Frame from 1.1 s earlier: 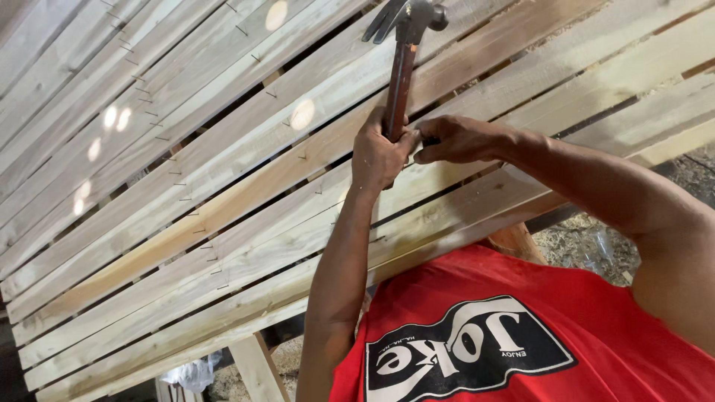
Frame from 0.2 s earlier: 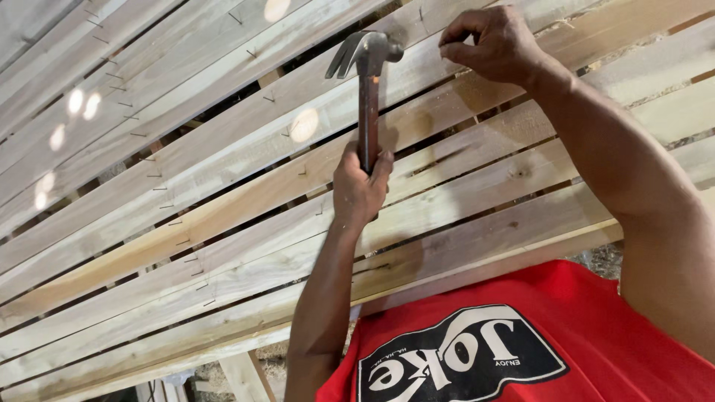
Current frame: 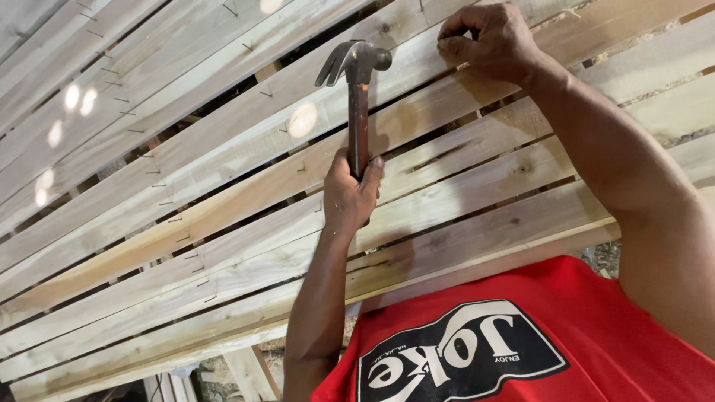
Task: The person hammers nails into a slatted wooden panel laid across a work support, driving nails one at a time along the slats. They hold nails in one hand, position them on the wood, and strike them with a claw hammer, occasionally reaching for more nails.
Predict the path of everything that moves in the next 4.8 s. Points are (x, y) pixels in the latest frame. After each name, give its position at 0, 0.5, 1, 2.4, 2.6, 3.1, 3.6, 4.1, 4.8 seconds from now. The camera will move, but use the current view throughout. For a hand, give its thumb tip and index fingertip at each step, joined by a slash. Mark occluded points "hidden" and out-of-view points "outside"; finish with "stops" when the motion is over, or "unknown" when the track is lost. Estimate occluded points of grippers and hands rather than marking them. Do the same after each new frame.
claw hammer with brown handle: (359, 106) (387, 82) (420, 83) (403, 109) (421, 116) (387, 133) (395, 127) (436, 135) (445, 133)
thin steel nail: (440, 46) (443, 48) hidden hidden hidden (447, 61) stops
thin steel nail: hidden hidden hidden (441, 180) (438, 182) (454, 80) (457, 86) hidden hidden
left hand: (382, 158)/(367, 158) (399, 139)/(382, 138) (419, 131)/(402, 132) (431, 178)/(411, 163) (434, 180)/(414, 161) (407, 187)/(394, 182) (408, 184)/(394, 177) (431, 185)/(413, 175) (463, 207)/(443, 183)
right hand: (444, 46)/(445, 36) (442, 49)/(445, 39) (446, 53)/(452, 46) (448, 192)/(448, 177) (441, 189)/(442, 179) (461, 81)/(463, 69) (460, 90)/(462, 79) (460, 96)/(465, 91) (482, 154)/(432, 186)

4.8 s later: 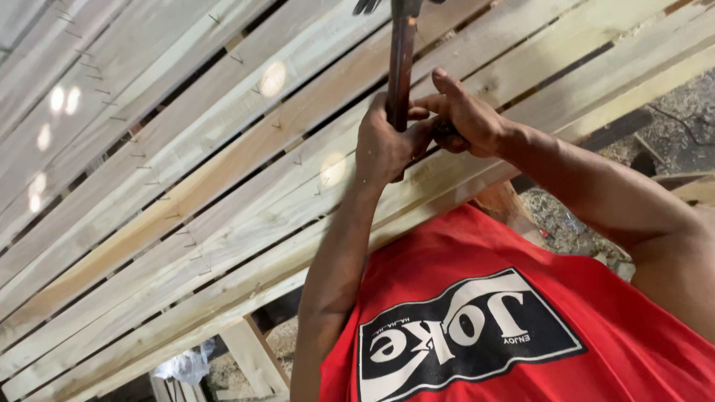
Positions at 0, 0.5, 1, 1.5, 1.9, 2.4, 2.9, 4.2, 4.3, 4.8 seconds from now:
claw hammer with brown handle: (402, 50) (412, 69) (415, 71) (425, 61) (427, 74) (427, 67) (436, 70) (380, 96) (383, 96) (429, 97)
left hand: (430, 121)/(410, 105) (427, 143)/(413, 125) (425, 146)/(411, 119) (433, 137)/(416, 112) (430, 146)/(418, 122) (430, 146)/(416, 122) (431, 145)/(418, 126) (406, 149)/(391, 146) (406, 152)/(391, 148) (422, 148)/(403, 146)
right hand: (441, 69)/(403, 117) (429, 94)/(401, 143) (425, 98)/(396, 138) (431, 93)/(407, 131) (426, 112)/(408, 135) (435, 102)/(407, 137) (439, 99)/(410, 148) (446, 68)/(443, 57) (447, 68)/(444, 57) (452, 77)/(452, 49)

